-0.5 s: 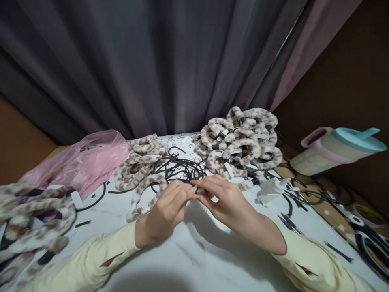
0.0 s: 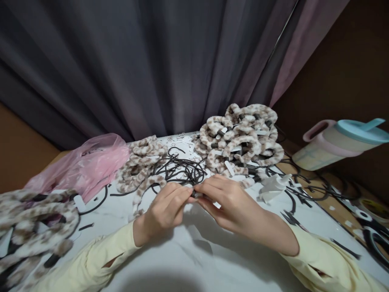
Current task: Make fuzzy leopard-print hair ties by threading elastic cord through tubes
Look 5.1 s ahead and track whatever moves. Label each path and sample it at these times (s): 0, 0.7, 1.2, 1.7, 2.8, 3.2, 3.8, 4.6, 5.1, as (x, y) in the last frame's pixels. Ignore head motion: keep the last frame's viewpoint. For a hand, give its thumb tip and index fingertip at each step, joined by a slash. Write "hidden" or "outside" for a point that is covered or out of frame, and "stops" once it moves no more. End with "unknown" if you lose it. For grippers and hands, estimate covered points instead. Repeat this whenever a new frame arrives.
fuzzy leopard-print tube: hidden (185, 201) (185, 190) (189, 184) (199, 196) (199, 195) (184, 196) (190, 186) (189, 185)
black elastic cord: (195, 194) (188, 184) (185, 185) (186, 189) (206, 195) (207, 194) (185, 181) (182, 190) (185, 189)
left hand: (189, 198)/(198, 194) (187, 176)/(183, 183) (183, 173)/(179, 180) (174, 180)/(182, 187) (190, 187)/(195, 188) (190, 186)/(194, 191) (184, 173)/(181, 177) (179, 177)/(182, 181) (184, 180)/(187, 184)
right hand: (199, 197)/(195, 200) (196, 183)/(189, 177) (181, 191)/(186, 199) (188, 196)/(200, 210) (198, 184)/(195, 193) (195, 183)/(193, 188) (186, 192)/(185, 191) (183, 192)/(191, 205) (183, 189)/(191, 205)

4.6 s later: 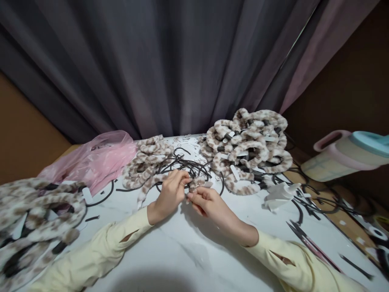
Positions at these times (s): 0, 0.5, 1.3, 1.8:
fuzzy leopard-print tube: (196, 187) (195, 186) (200, 192) (201, 200)
black elastic cord: (188, 190) (190, 189) (201, 184) (203, 189)
left hand: (186, 177)/(188, 182) (190, 181)/(192, 185) (196, 186)/(197, 191) (200, 189)/(199, 197)
right hand: (188, 192)/(197, 206) (189, 189)/(196, 206) (210, 186)/(205, 189) (207, 184)/(204, 190)

